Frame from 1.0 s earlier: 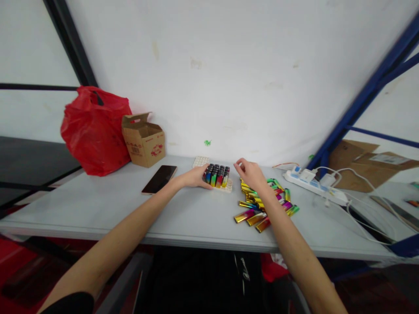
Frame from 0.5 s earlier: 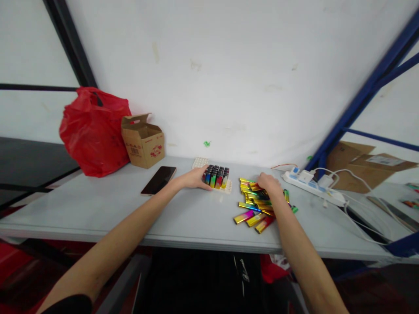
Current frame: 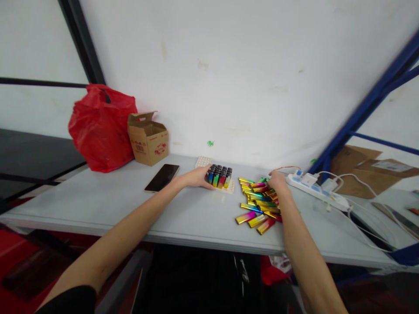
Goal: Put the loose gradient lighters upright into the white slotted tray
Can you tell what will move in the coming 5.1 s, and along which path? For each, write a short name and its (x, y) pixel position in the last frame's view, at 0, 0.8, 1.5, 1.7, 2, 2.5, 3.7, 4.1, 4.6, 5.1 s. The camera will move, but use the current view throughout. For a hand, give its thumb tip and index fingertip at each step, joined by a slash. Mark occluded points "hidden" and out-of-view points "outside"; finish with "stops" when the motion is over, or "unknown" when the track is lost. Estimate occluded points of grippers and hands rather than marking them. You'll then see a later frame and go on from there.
green-gold gradient lighter: (268, 179) (244, 164) (240, 170) (239, 167) (233, 178) (231, 180) (227, 184) stops
right hand: (271, 182)/(268, 176) (239, 161)/(240, 165) (232, 165)/(237, 176) (233, 165)/(232, 173) (231, 168)/(231, 172) (225, 181)/(229, 177) (223, 180)/(233, 187) (251, 181)/(249, 178) (247, 181)/(246, 181) (244, 185)/(242, 185)

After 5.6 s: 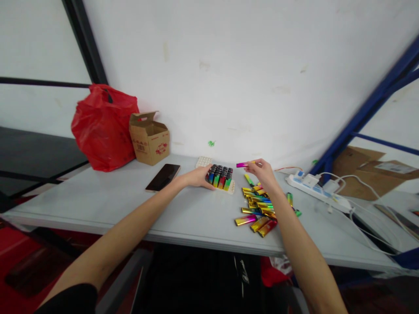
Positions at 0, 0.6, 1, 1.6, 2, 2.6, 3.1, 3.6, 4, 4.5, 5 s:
purple-gold gradient lighter: (244, 165) (243, 165) (241, 172) (240, 169) (236, 173) (234, 177) stops
green-gold gradient lighter: hidden hidden hidden hidden hidden hidden (262, 179) (247, 168) (244, 168) (246, 166) (240, 173)
right hand: (247, 161)/(253, 164) (237, 162)/(239, 165) (239, 164)/(241, 175) (239, 160)/(236, 162) (233, 170)/(237, 169) (245, 170)/(243, 169) (259, 179)/(263, 176) (245, 161)/(242, 163) (236, 163)/(237, 172) (239, 162)/(240, 171) (236, 167)/(237, 168)

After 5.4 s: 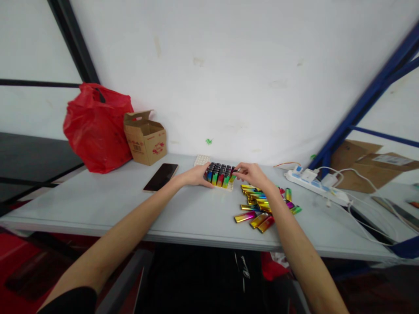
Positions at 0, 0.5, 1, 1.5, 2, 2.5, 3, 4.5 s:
gold gradient lighter: hidden hidden (248, 179) (244, 172) (244, 160) (245, 165) (241, 165) (232, 179)
right hand: (233, 174)/(235, 174) (243, 168)/(240, 170) (248, 185)/(240, 183) (241, 175)/(239, 174) (244, 159)/(247, 158) (240, 157)/(239, 162) (235, 161)/(243, 173) (231, 175)/(231, 174)

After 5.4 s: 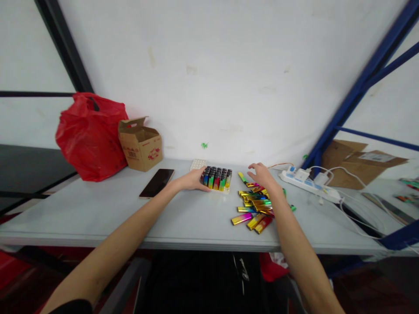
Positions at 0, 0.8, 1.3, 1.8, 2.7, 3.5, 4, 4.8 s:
purple-gold gradient lighter: hidden (250, 180) (243, 162) (241, 162) (237, 169) (230, 177) (228, 182) (228, 182)
right hand: (249, 171)/(248, 168) (253, 184)/(252, 181) (245, 159)/(244, 156) (236, 157)/(235, 162) (231, 166)/(236, 175) (226, 173)/(225, 173) (227, 178)/(227, 176) (234, 167)/(232, 169)

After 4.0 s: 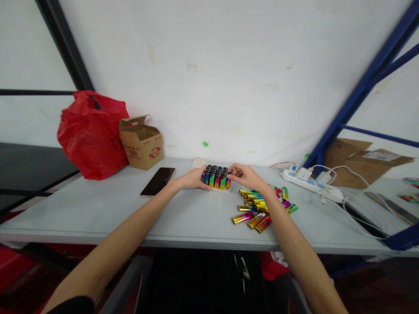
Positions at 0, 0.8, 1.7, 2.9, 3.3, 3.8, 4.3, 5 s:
green-gold gradient lighter: hidden hidden (243, 172) (239, 164) (239, 168) (237, 168) (230, 180) (229, 184)
right hand: (227, 177)/(228, 175) (234, 166)/(233, 168) (249, 175)/(246, 170) (239, 154)/(237, 160) (238, 157)/(240, 171) (237, 156)/(230, 163) (227, 172)/(231, 175) (227, 181)/(232, 180)

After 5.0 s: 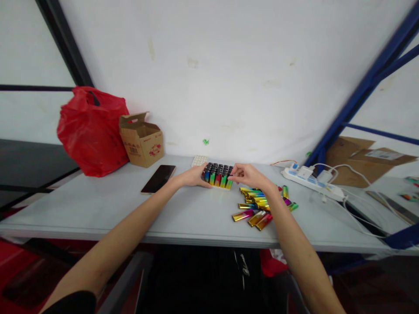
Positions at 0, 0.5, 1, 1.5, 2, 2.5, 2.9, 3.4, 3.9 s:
white slotted tray: (219, 185) (219, 184) (231, 171) stops
white slotted tray: (200, 160) (200, 160) (200, 160) (202, 160) (205, 176) (235, 179) (231, 181) stops
green-gold gradient lighter: (223, 181) (223, 181) (236, 166) (236, 165) (236, 165) (236, 165) (236, 165) hidden hidden
green-gold gradient lighter: (230, 181) (230, 180) (241, 166) (241, 165) (241, 165) (241, 165) (241, 165) hidden hidden
red-gold gradient lighter: hidden hidden hidden hidden hidden (252, 178) (243, 168) (237, 171) (238, 165)
left hand: (212, 188)/(213, 170) (214, 186)/(215, 168) (229, 174)/(225, 156) (205, 164)/(203, 158) (201, 186)/(198, 182) (230, 188)/(228, 183) (225, 191)/(224, 173) stops
right hand: (228, 179)/(233, 177) (246, 154)/(246, 160) (249, 154)/(247, 161) (254, 166)/(249, 165) (261, 190)/(251, 179) (255, 185)/(252, 179) (244, 166)/(243, 170) (235, 162)/(233, 168) (235, 157)/(238, 168)

